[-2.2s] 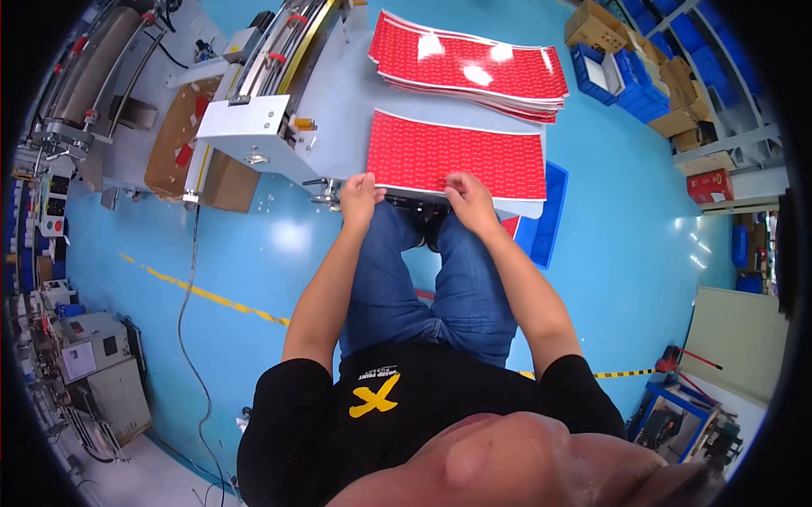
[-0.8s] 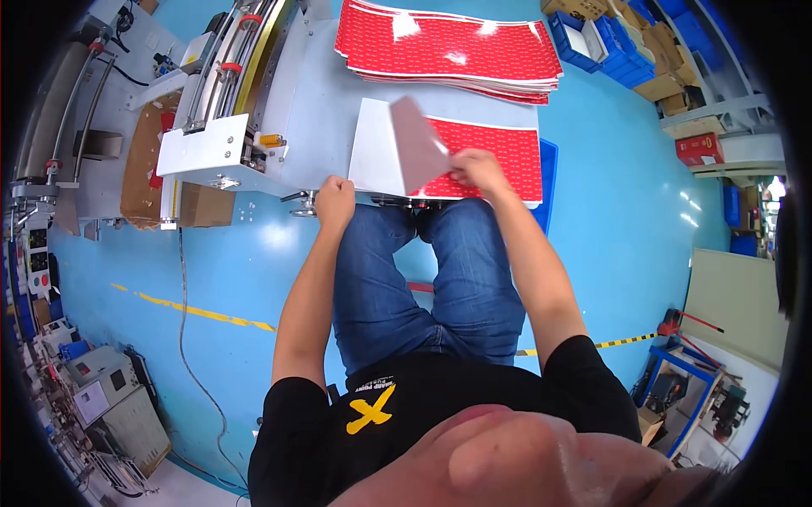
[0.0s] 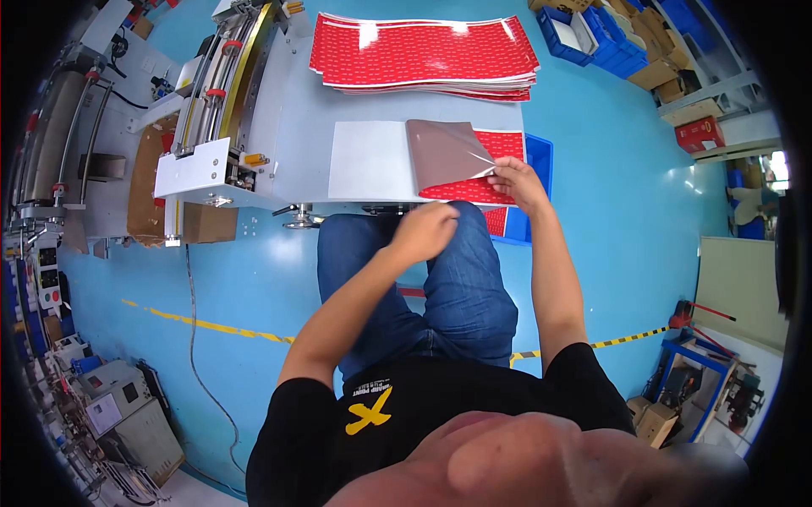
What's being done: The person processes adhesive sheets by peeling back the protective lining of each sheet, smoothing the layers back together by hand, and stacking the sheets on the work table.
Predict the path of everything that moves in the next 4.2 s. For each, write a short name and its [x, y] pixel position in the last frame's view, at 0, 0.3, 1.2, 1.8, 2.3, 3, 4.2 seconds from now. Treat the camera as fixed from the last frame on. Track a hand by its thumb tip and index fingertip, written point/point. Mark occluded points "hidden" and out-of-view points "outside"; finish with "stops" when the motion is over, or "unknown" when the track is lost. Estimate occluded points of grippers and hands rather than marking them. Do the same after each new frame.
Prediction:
left hand: [453, 224]/[453, 214] [484, 211]/[471, 178] [387, 154]/[356, 133] [477, 178]/[473, 170] [518, 201]/[510, 196] [344, 144]/[352, 140] [398, 168]/[380, 139]
right hand: [497, 168]/[495, 165] [472, 177]/[464, 164] [469, 178]/[468, 165] [520, 207]/[520, 205] [517, 203]/[513, 202] [523, 204]/[520, 204] [443, 167]/[450, 140]

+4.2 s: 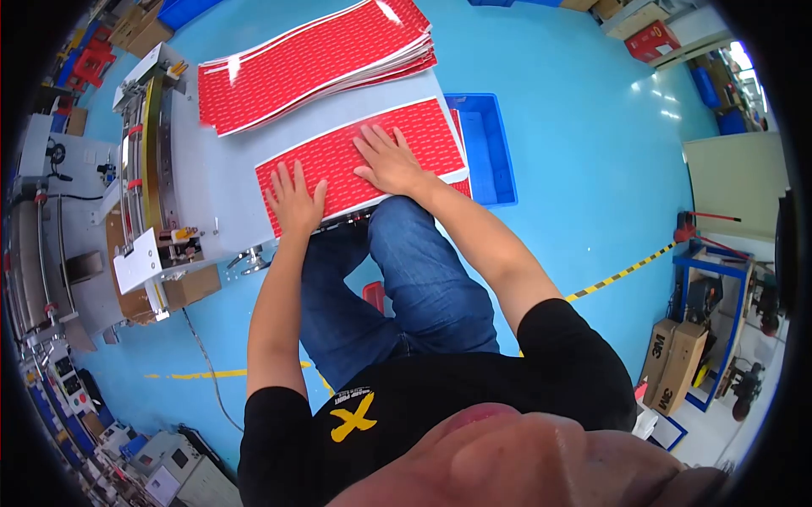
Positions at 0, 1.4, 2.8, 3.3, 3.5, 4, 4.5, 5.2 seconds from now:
red adhesive sheet with white liner: [312, 63] [311, 56] [369, 151] [366, 159] [366, 159] [368, 157] [377, 174] [356, 167]
left hand: [322, 184]/[295, 163] [240, 125]/[245, 121] [287, 231]/[284, 222] [284, 230]/[284, 220] [285, 229]/[286, 220] [281, 233]/[281, 229] [275, 232]/[279, 233] [420, 217]/[410, 190]
right hand: [362, 169]/[362, 138] [397, 192]/[402, 167] [369, 204]/[370, 180] [283, 233]/[289, 218] [283, 230]/[290, 220] [291, 217]/[296, 216] [452, 119]/[450, 123] [403, 152]/[391, 143]

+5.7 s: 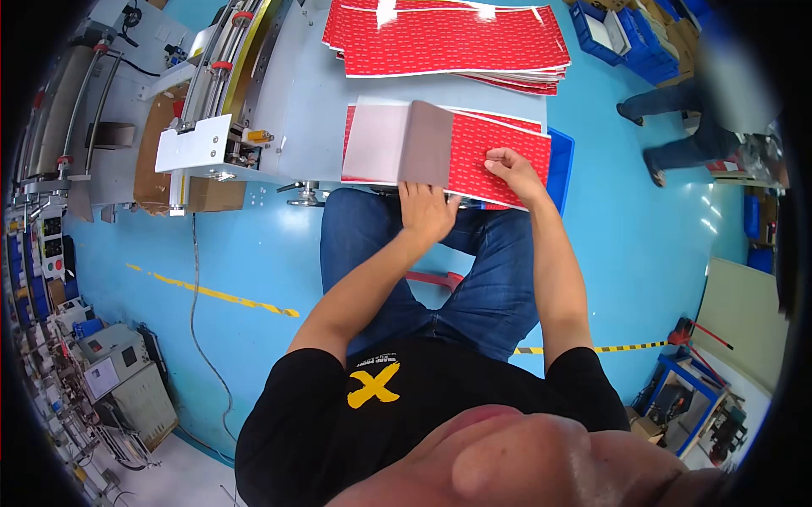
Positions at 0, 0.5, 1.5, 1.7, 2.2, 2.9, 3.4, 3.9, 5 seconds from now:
left hand: [457, 196]/[440, 168] [430, 162]/[411, 133] [525, 212]/[526, 202] [525, 213]/[527, 203] [531, 197]/[527, 196] [339, 140]/[351, 133] [459, 190]/[461, 182] [398, 146]/[388, 120] [401, 141]/[376, 115]
right hand: [486, 163]/[487, 155] [485, 166]/[487, 161] [534, 217]/[531, 219] [537, 214]/[532, 219] [531, 204]/[527, 204] [543, 202]/[539, 202] [553, 216]/[552, 209] [398, 176]/[397, 150] [504, 145]/[534, 130]

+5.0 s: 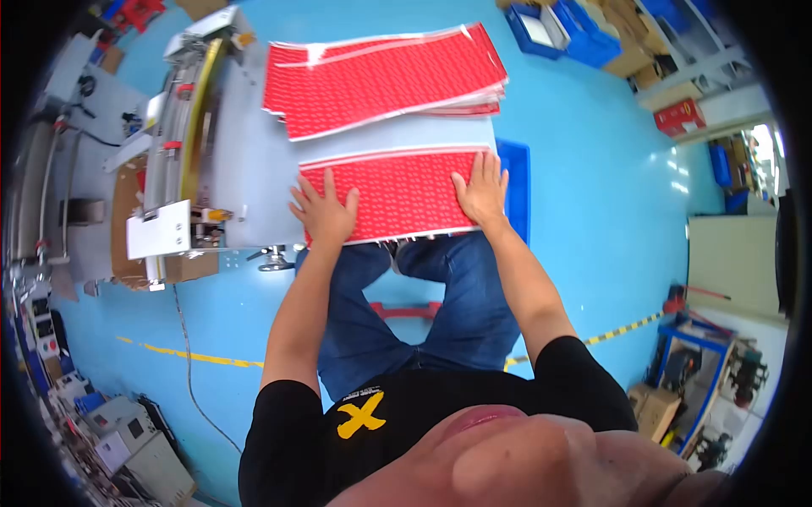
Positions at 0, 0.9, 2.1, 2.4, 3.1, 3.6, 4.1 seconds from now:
red adhesive sheet with white liner: [388, 85] [400, 180] [402, 204] [408, 204] [395, 191] [395, 192] [401, 195]
left hand: [354, 192]/[326, 171] [328, 238]/[336, 245] [308, 238]/[310, 235] [309, 234]/[311, 232] [456, 250]/[455, 229] [413, 196]/[389, 166] [343, 198]/[306, 183]
right hand: [455, 175]/[483, 153] [366, 258]/[361, 231] [379, 203]/[375, 207] [488, 158]/[483, 159] [480, 190]/[477, 188] [462, 237]/[446, 200] [458, 215]/[450, 190]

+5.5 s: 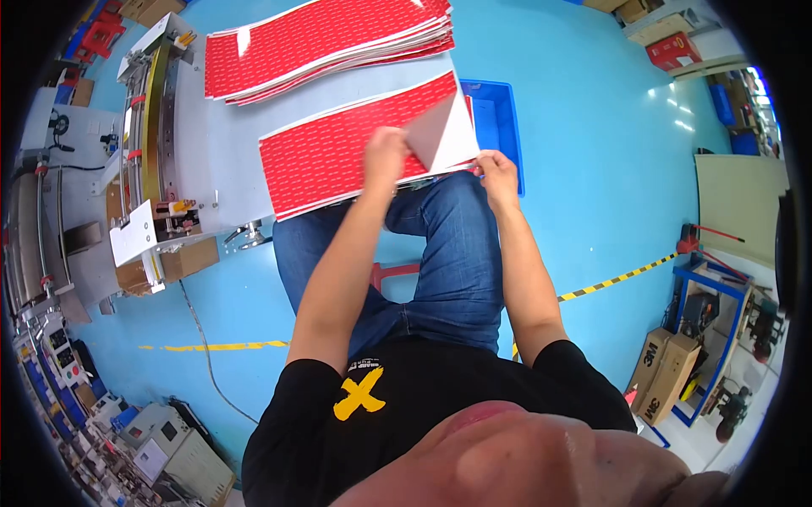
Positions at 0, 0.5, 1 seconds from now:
left hand: [398, 132]/[404, 136] [270, 159]/[278, 147] [354, 142]/[387, 139]
right hand: [477, 155]/[473, 157] [484, 160]/[479, 161] [481, 176]/[478, 167]

